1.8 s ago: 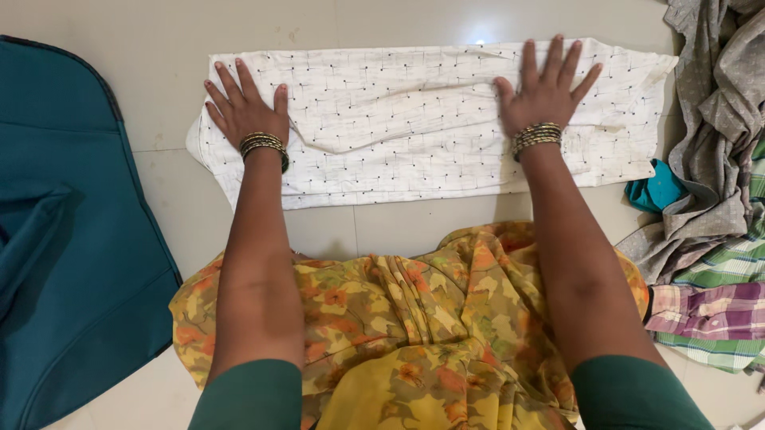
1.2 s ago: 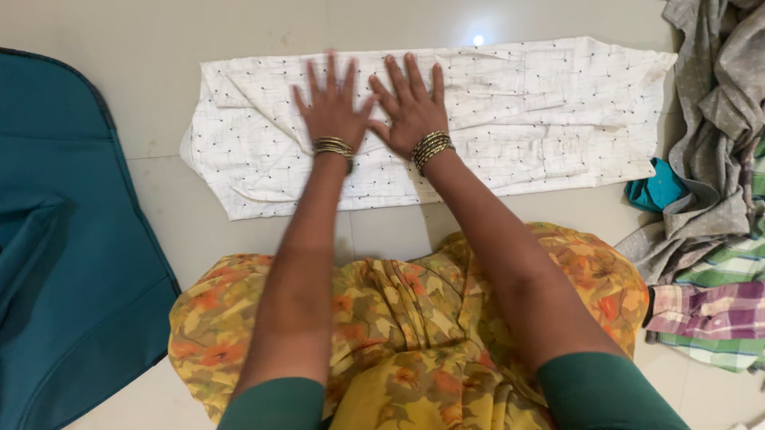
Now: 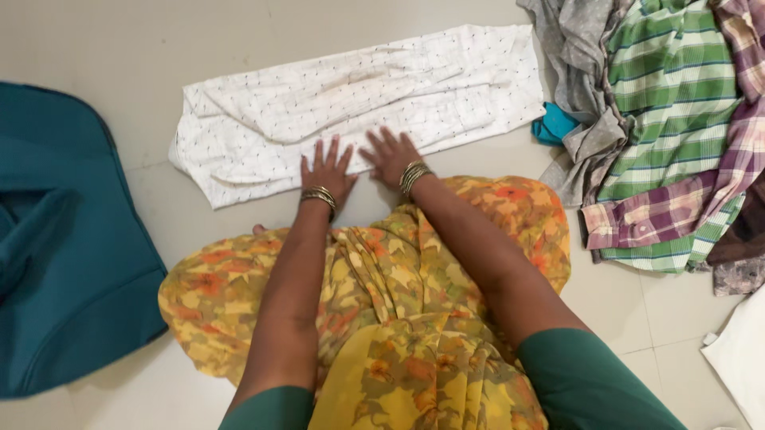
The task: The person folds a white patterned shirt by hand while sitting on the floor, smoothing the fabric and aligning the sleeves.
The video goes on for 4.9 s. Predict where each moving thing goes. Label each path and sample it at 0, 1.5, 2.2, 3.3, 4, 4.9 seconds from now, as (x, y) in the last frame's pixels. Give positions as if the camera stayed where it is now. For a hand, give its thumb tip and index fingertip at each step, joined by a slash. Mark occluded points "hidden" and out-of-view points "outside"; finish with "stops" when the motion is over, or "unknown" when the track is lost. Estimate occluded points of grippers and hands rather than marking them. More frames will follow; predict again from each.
left hand: (358, 175)/(349, 144) (322, 176)/(291, 158) (326, 90)/(308, 67) (286, 87)/(268, 68) (280, 94)/(278, 95) (291, 86)/(261, 66)
right hand: (371, 175)/(363, 146) (478, 61)/(484, 47) (376, 76)/(384, 57) (416, 62)/(417, 44) (423, 57)/(418, 60) (358, 71)/(370, 38)

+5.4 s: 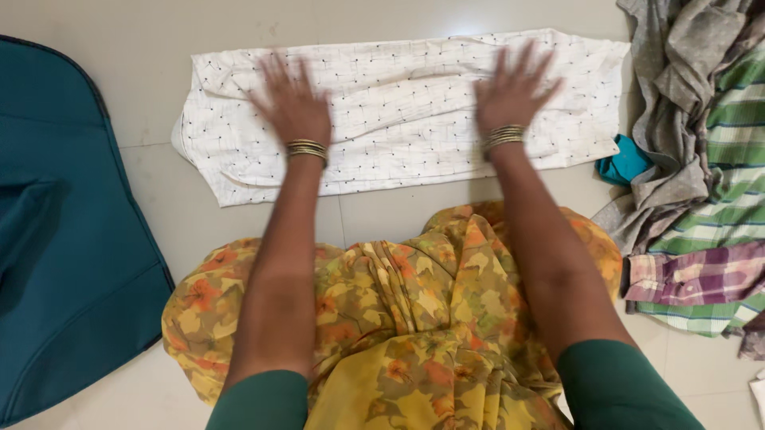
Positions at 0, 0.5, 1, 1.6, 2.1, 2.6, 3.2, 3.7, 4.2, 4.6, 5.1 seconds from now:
white patterned shirt: (400, 115) (400, 115) (400, 115) (400, 129) (402, 130) (386, 144) (335, 149) (330, 132) (327, 115) (334, 106) (350, 98)
left hand: (332, 94)/(303, 59) (356, 139)/(324, 103) (355, 173)/(337, 128) (367, 173)/(363, 149) (370, 176)/(366, 149) (365, 139)/(366, 132) (384, 147)/(361, 123) (387, 114)/(371, 92) (376, 88)/(371, 93) (349, 73)/(330, 62) (371, 131)/(350, 63)
right hand: (472, 83)/(500, 48) (421, 131)/(436, 92) (452, 143)/(466, 108) (575, 101)/(609, 104) (554, 85)/(571, 90) (536, 91)/(551, 86) (481, 137)/(484, 114) (475, 132)/(477, 110) (396, 151)/(395, 127) (401, 152)/(399, 144) (395, 144)/(392, 134)

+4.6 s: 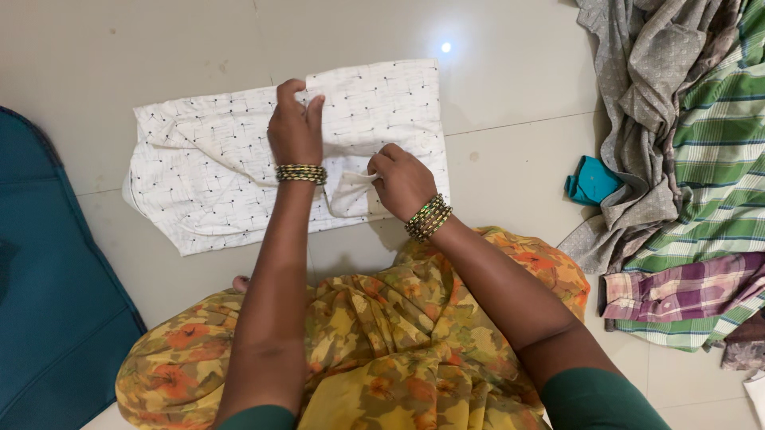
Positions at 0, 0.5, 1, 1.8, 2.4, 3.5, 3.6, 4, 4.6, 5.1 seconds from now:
white patterned shirt: (293, 154) (306, 151) (335, 172) (335, 172) (335, 172) (356, 175) (356, 168) (360, 173) (363, 174) (363, 161)
left hand: (321, 99)/(299, 88) (348, 155)/(320, 89) (366, 135)/(364, 118) (399, 181)/(388, 138) (360, 217)/(348, 169) (362, 216)/(347, 170) unknown
right hand: (377, 180)/(374, 172) (369, 174)/(366, 163) (472, 105)/(475, 90) (485, 140)/(512, 103) (407, 151)/(393, 122) (451, 109)/(456, 102) (476, 98)/(483, 95) (511, 91)/(512, 92) (528, 89)/(527, 88) (522, 83)/(520, 80)

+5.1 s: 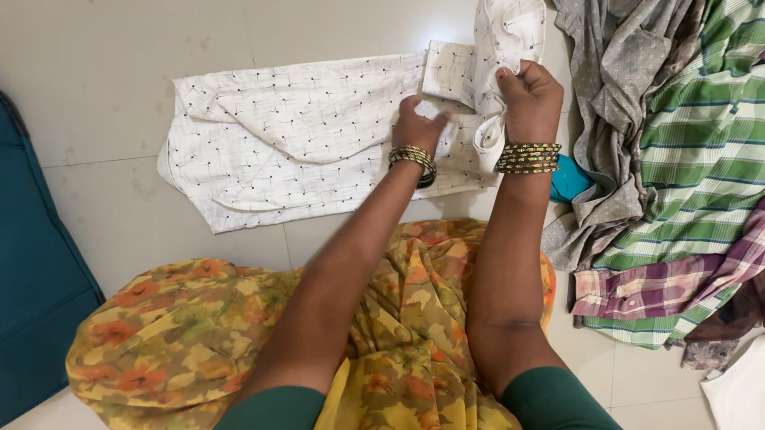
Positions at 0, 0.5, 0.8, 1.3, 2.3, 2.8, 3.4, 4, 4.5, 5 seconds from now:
white patterned shirt: (353, 131) (351, 130) (349, 130) (329, 133) (330, 146) (322, 200) (338, 169) (337, 138) (341, 134) (340, 140)
left hand: (446, 118)/(417, 99) (433, 109)/(413, 85) (439, 96)/(434, 91) (375, 126)/(369, 128) (356, 227)/(353, 199) (358, 274)/(343, 247) (354, 238)/(340, 217) (356, 185)/(340, 174) (363, 200)/(351, 197) (353, 176)/(349, 172)
right hand: (502, 70)/(500, 68) (496, 70)/(495, 65) (492, 69)/(492, 64) (384, 105)/(388, 95) (415, 207)/(397, 175) (417, 250)/(416, 236) (429, 222)/(434, 202) (445, 205)/(445, 163) (457, 196)/(465, 164) (410, 164)/(412, 148)

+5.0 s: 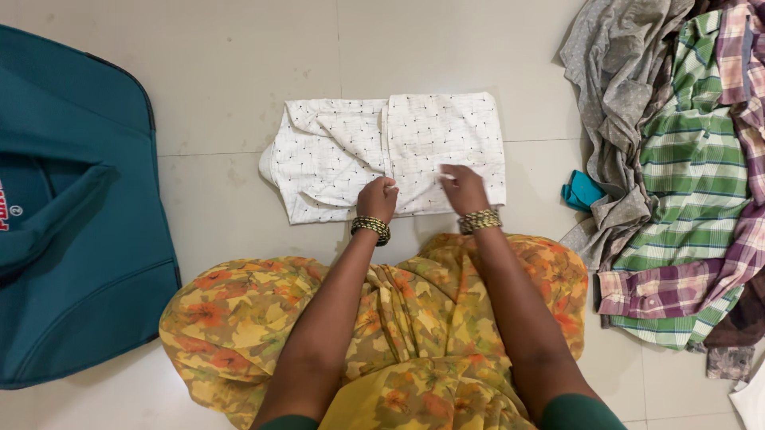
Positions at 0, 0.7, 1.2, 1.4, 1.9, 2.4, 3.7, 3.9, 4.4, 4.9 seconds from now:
white patterned shirt: (387, 158) (391, 159) (389, 158) (390, 158) (405, 162) stops
left hand: (396, 188)/(392, 185) (398, 172)/(393, 174) (393, 177)/(387, 174) (395, 168)/(397, 156) (423, 190)/(414, 174) (422, 203)/(406, 162) (405, 210)/(388, 172) (392, 209)/(384, 174) (391, 214)/(379, 179) (391, 220)/(378, 185)
right hand: (444, 179)/(446, 167) (416, 176)/(410, 168) (414, 176)/(408, 162) (408, 180)/(401, 159) (443, 152)/(446, 135) (443, 119)/(464, 97) (469, 177)/(501, 160) (405, 212)/(416, 180) (473, 186)/(504, 174) (406, 224)/(412, 194)

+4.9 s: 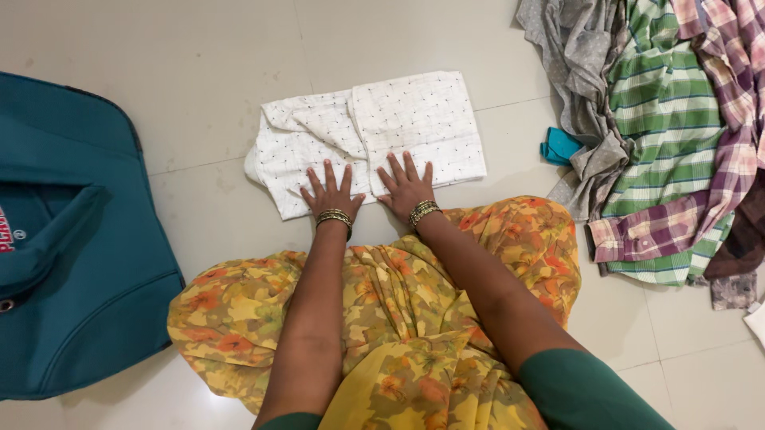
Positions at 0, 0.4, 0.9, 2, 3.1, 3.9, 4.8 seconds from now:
left hand: (364, 197)/(347, 166) (344, 184)/(335, 162) (334, 189)/(310, 147) (336, 196)/(312, 155) (345, 186)/(316, 145) (365, 189)/(367, 160) (380, 188)/(376, 158)
right hand: (378, 196)/(379, 169) (413, 157)/(425, 137) (418, 117)/(442, 99) (448, 81)/(443, 76) (334, 154)/(339, 127) (365, 192)/(369, 163) (381, 171)/(392, 144)

